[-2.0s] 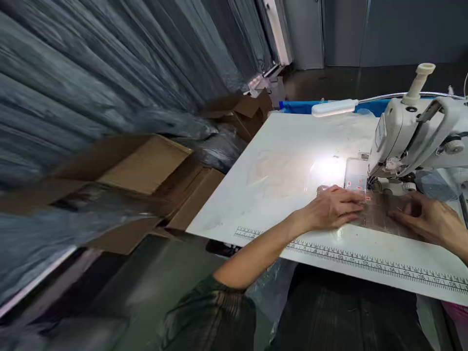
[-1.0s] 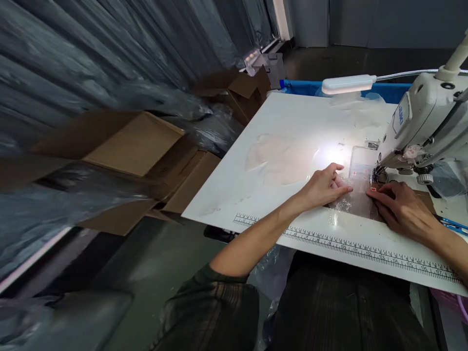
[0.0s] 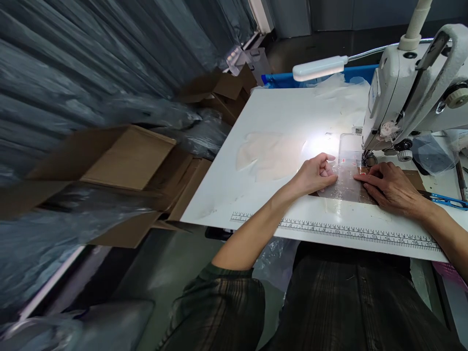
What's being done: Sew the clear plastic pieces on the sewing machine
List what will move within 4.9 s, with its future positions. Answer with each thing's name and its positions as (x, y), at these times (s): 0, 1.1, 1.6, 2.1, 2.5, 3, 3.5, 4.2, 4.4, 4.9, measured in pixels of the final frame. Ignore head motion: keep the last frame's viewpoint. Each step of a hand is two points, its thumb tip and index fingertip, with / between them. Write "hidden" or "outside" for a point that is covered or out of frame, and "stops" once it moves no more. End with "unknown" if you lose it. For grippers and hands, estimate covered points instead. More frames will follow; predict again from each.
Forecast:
clear plastic piece: (345, 182) (346, 183) (352, 184) (354, 183) (352, 182) (353, 184) (354, 184) (354, 179) (355, 176) (354, 167)
left hand: (335, 179)/(335, 161) (335, 178)/(336, 163) (357, 178)/(353, 180) (357, 172)/(363, 161) (356, 174)/(362, 160) (358, 175)/(362, 162) (359, 178)/(355, 178) (357, 180)/(358, 171) (356, 175)/(357, 167) (358, 168)/(358, 159)
right hand: (364, 184)/(352, 177) (370, 194)/(354, 189) (371, 192)/(356, 189) (371, 185)/(359, 177) (370, 185)/(358, 177) (372, 183)/(359, 177) (372, 184)/(359, 177) (372, 184)/(360, 176) (372, 185)/(359, 176) (371, 181)/(359, 172)

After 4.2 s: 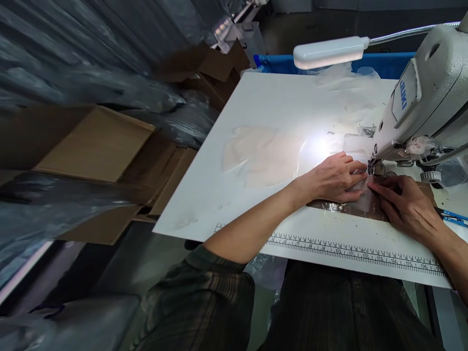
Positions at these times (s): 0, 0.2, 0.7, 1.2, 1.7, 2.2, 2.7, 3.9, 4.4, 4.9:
clear plastic piece: (360, 189) (361, 186) (362, 176) (365, 171) (367, 169) (365, 169) (362, 164) (356, 148) (355, 145) (348, 142)
left hand: (364, 191)/(364, 179) (363, 186)/(363, 174) (365, 177)/(364, 166) (360, 186)/(358, 188) (365, 186)/(362, 190) (364, 190)/(359, 194) (358, 197)/(363, 192) (364, 190)/(361, 173) (367, 187)/(364, 169) (365, 185)/(373, 155)
right hand: (380, 197)/(366, 186) (381, 198)/(366, 186) (379, 194)/(366, 181) (387, 190)/(376, 188) (383, 183)/(379, 186) (384, 186)/(374, 180) (376, 190)/(367, 178) (394, 171)/(390, 185) (392, 181)/(389, 182) (387, 187)/(381, 175)

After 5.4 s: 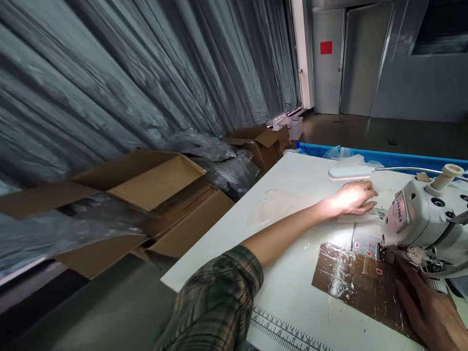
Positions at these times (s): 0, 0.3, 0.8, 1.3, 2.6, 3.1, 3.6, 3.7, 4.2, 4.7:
clear plastic piece: (362, 191) (355, 165) (352, 161) hidden hidden hidden hidden hidden hidden hidden
clear plastic piece: hidden hidden hidden hidden (288, 216) (290, 220) (291, 218) (291, 218) (297, 219) (262, 208)
left hand: (373, 204)/(373, 201) (372, 178)/(366, 179) (360, 194)/(364, 190) (340, 199)/(339, 200) (310, 219)/(299, 224) (300, 218)/(294, 227) (298, 217)/(296, 223) (297, 215)/(294, 222) (286, 220)/(299, 214) (242, 188)/(240, 189)
right hand: (399, 283)/(391, 267) (398, 287)/(388, 261) (399, 277)/(388, 261) (399, 274)/(392, 257) (400, 277)/(395, 263) unknown

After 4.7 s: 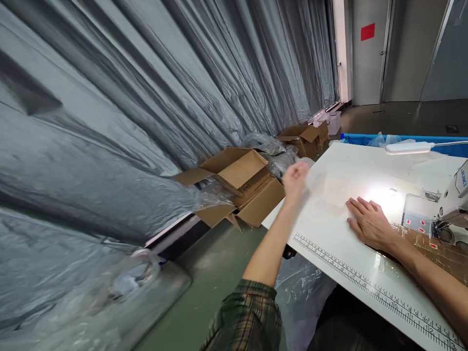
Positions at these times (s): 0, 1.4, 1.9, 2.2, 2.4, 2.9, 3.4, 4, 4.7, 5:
clear plastic piece: (320, 182) (427, 243) (429, 241) (425, 244) (438, 253) (422, 245) (413, 245) stops
left hand: (308, 165)/(305, 167) (413, 212)/(404, 215) (406, 202)/(395, 209) (401, 206)/(396, 202) (422, 253)/(427, 242) (423, 242)/(421, 231) (411, 246)/(412, 225) (408, 244)/(400, 218) (402, 239)/(401, 219) (404, 240)/(401, 220)
right hand: (348, 217)/(344, 204) (448, 241)/(450, 244) (455, 235)/(463, 243) (455, 236)/(466, 247) (451, 246)/outside (427, 234)/(420, 237) (437, 253)/(420, 237) (442, 256)/(423, 243) (440, 253)/(422, 239) (449, 255)/(425, 239)

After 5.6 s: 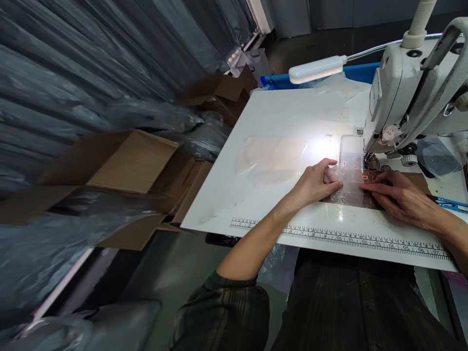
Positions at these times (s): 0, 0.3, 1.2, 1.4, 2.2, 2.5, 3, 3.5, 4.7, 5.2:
clear plastic piece: (348, 184) (348, 184) (353, 186) (352, 187) (354, 188) (357, 187) (355, 182) (354, 174) (351, 164) (354, 166)
left hand: (341, 184)/(338, 165) (341, 178)/(339, 160) (357, 176)/(365, 165) (358, 179)/(365, 164) (361, 178)/(362, 164) (363, 183)/(358, 178) (359, 190)/(361, 177) (360, 178)/(361, 167) (355, 181)/(351, 183) (358, 184)/(358, 187)
right hand: (374, 193)/(358, 188) (372, 196)/(356, 192) (372, 189)/(359, 180) (371, 189)/(358, 181) (374, 188)/(359, 182) (375, 187)/(360, 182) (374, 187)/(361, 180) (373, 187)/(360, 178) (365, 186)/(363, 188) (371, 180)/(367, 182)

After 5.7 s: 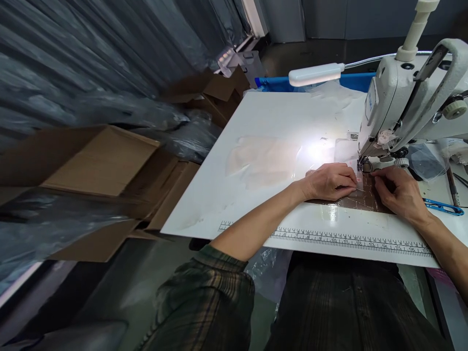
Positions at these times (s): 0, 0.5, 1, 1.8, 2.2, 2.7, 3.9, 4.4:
clear plastic piece: (349, 170) (349, 168) (348, 162) (350, 159) (350, 158) (348, 158) (349, 155) (347, 154)
left hand: (355, 186)/(353, 192) (354, 188)/(352, 193) (353, 187)/(352, 186) (353, 176)/(353, 180) (354, 176)/(353, 180) (355, 181)/(354, 178) (356, 179)/(356, 181) (352, 187)/(355, 186)
right hand: (375, 178)/(368, 176) (371, 187)/(357, 182) (366, 184)/(358, 174) (377, 179)/(367, 180) (362, 183)/(356, 179) (362, 177)/(358, 181) (376, 178)/(364, 175) (367, 184)/(355, 175)

